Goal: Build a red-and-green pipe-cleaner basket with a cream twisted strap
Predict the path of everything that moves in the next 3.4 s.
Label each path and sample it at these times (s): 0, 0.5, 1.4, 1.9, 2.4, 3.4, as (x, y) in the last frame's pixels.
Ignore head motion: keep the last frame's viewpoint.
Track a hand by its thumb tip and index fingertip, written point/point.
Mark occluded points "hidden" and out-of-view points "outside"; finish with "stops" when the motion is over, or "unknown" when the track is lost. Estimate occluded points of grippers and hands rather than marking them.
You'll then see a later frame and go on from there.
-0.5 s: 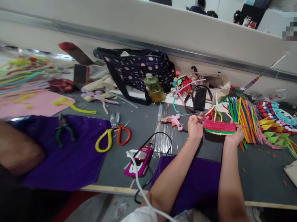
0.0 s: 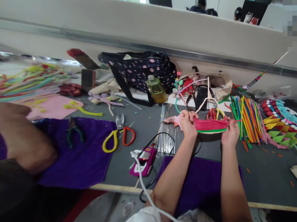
red-and-green pipe-cleaner basket with cream strap: (211, 125) (216, 124) (211, 125) (211, 123) (209, 123) (206, 121)
left hand: (187, 109)/(188, 117) (198, 115)/(201, 116) (191, 112)/(196, 115) (206, 115)/(207, 113) (205, 115)/(206, 115) (205, 115)/(205, 115)
right hand: (232, 120)/(231, 121) (236, 121)/(234, 121) (227, 120)/(228, 122) (229, 120)/(230, 122) (225, 120)/(226, 122) (220, 120)/(221, 122)

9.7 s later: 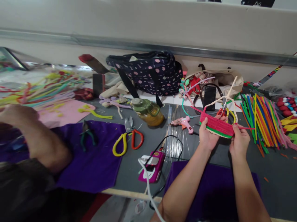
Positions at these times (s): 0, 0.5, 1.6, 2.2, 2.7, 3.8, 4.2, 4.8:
red-and-green pipe-cleaner basket with cream strap: (218, 126) (211, 127) (219, 143) (221, 137) (234, 116) stops
left hand: (208, 118)/(220, 117) (195, 113)/(215, 117) (212, 121)/(230, 147) (212, 119)/(231, 140) (223, 128)/(222, 121) stops
right hand: (234, 124)/(236, 125) (265, 128)/(260, 126) (236, 127)/(232, 121) (241, 125)/(237, 120) (257, 119)/(259, 117) (259, 118)/(260, 120) (259, 119)/(261, 122) (261, 118)/(260, 124)

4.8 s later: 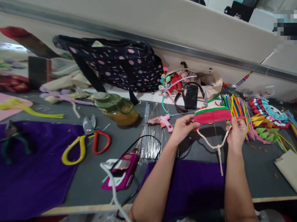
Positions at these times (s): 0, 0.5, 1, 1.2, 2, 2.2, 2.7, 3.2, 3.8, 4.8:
red-and-green pipe-cleaner basket with cream strap: (213, 115) (214, 117) (214, 117) (215, 117) (209, 119) (209, 120) (211, 120) (211, 119) (206, 119) (203, 117)
left hand: (201, 125)/(200, 119) (199, 127)/(199, 119) (200, 126)/(197, 126) (199, 125)/(197, 127) (196, 123)/(194, 126) (196, 124)/(194, 126) (198, 123)/(195, 126) (197, 124)/(199, 125) (208, 127)/(207, 129) (204, 125)/(201, 127)
right hand: (234, 116)/(234, 121) (236, 117)/(235, 122) (238, 117)/(237, 123) (238, 117)/(238, 124) (223, 122)/(226, 122) (223, 122)/(226, 122) (217, 124)/(219, 126) (217, 124)/(219, 128) (214, 125)/(215, 128) (216, 125)/(220, 124)

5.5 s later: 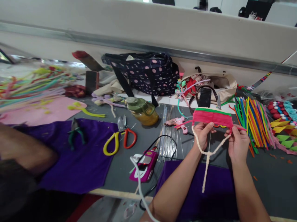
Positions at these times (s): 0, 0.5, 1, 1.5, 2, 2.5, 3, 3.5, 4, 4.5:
red-and-green pipe-cleaner basket with cream strap: (213, 118) (212, 118) (212, 118) (212, 120) (210, 120) (210, 121) (208, 122) (205, 121) stops
right hand: (234, 127)/(235, 127) (234, 127)/(235, 128) (233, 127)/(235, 128) (234, 127)/(235, 128) (234, 127)/(234, 128) (233, 127)/(234, 129) (230, 124)/(235, 128) (222, 127)/(225, 123) (225, 129)/(226, 127) (224, 131)/(225, 129)

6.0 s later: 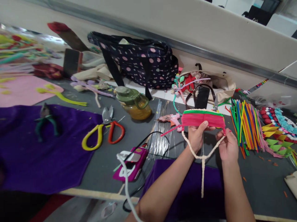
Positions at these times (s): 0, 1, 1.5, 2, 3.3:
left hand: (208, 121)/(207, 124) (203, 119)/(203, 121) (210, 122)/(209, 124) (206, 120)/(207, 123) (204, 119)/(203, 121)
right hand: (226, 129)/(225, 132) (220, 130)/(223, 128) (219, 129)/(218, 128) (220, 132)/(219, 135) (222, 132)/(219, 129)

